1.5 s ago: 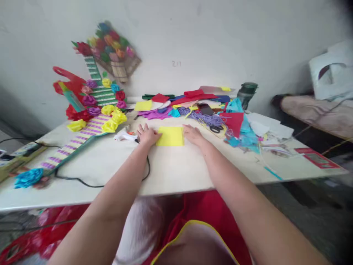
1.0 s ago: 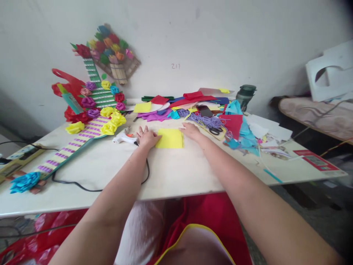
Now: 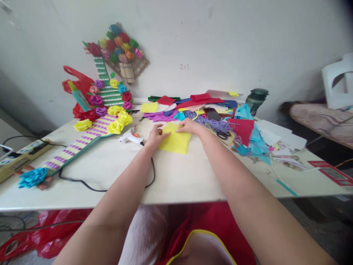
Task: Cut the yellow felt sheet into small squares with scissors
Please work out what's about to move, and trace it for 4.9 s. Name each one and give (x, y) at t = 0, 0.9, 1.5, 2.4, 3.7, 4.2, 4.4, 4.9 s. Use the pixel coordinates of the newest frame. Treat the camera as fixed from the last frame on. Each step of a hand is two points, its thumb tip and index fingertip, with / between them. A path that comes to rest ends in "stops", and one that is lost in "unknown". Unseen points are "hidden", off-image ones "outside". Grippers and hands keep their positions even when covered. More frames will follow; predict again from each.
yellow felt sheet: (175, 139) (176, 131) (176, 133) (179, 134) stops
left hand: (170, 133)/(164, 126) (170, 130)/(171, 130) stops
right hand: (177, 133)/(180, 133) (183, 127)/(182, 127) (189, 124)/(191, 113) (189, 122)/(186, 125) (185, 126)/(190, 129) (184, 126)/(188, 125) (184, 125)/(189, 117) (185, 125)/(186, 123)

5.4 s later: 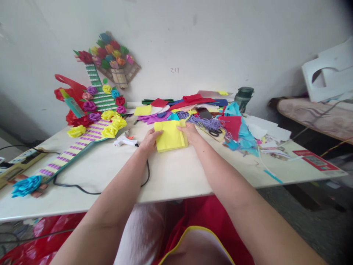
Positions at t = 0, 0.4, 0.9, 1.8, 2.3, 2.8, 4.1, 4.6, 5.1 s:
left hand: (164, 131)/(166, 127) (166, 133)/(168, 130) (165, 132)/(165, 129) (162, 130)/(163, 128) (165, 134)/(164, 130) (165, 134)/(166, 130) (165, 131)/(166, 131) (170, 134)/(168, 132) (170, 135)/(168, 132)
right hand: (176, 126)/(176, 125) (176, 126)/(176, 124) (174, 126)/(176, 126) (171, 135)/(173, 132) (171, 135)/(174, 131) (171, 134)/(174, 130) (168, 133)/(172, 130) (168, 134)/(171, 131) (169, 130)/(171, 130)

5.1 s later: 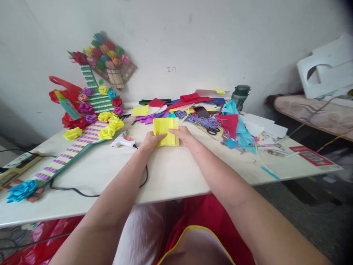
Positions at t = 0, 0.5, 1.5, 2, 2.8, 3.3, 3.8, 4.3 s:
yellow felt sheet: (166, 132) (168, 133) (163, 132) (162, 132) (154, 127) (144, 122) (141, 123) (141, 123)
black-handled scissors: (210, 130) (210, 130) hidden hidden hidden (172, 131) (165, 135) (162, 136)
left hand: (168, 135)/(166, 132) (168, 137)/(167, 133) (165, 135)/(162, 132) (163, 135)/(161, 132) (157, 131)/(154, 127) (148, 126)/(145, 122) (144, 125)/(142, 121) (144, 126)/(141, 122)
right hand: (167, 130)/(169, 130) (172, 124)/(172, 125) unknown

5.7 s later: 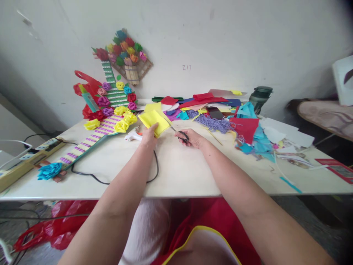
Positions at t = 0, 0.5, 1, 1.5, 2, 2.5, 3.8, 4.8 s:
yellow felt sheet: (154, 119) (154, 120) (156, 120) (155, 119) (158, 120) (158, 121) (161, 123) (161, 122)
left hand: (158, 123)/(154, 118) (158, 124)/(155, 118) (160, 124)/(156, 118) (159, 123)/(155, 117) (162, 124)/(158, 118) (162, 124)/(158, 118) (165, 125)/(162, 120) (166, 125)/(163, 120)
right hand: (176, 133)/(176, 137) (176, 132)/(175, 137) (176, 132)/(175, 136) (175, 133)/(175, 136) (176, 131)/(174, 135) (175, 131)/(175, 135) (175, 130)/(179, 123) (176, 129)/(177, 123)

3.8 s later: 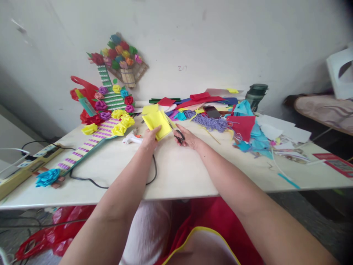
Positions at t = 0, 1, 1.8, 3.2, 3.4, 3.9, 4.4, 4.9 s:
right hand: (173, 131)/(176, 124) (173, 130)/(174, 124) (174, 129)/(177, 123) (174, 128)/(177, 136) stops

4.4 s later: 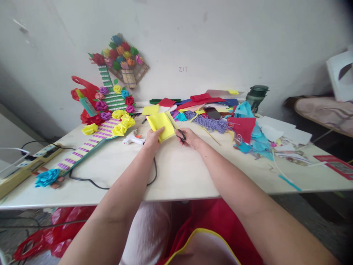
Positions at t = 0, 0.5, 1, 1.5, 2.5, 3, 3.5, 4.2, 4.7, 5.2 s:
left hand: (166, 128)/(163, 123) (166, 129)/(165, 125) (167, 129)/(166, 125) (167, 129)/(166, 125) (169, 130)/(168, 126) (169, 130)/(167, 125) (170, 131)/(169, 126) stops

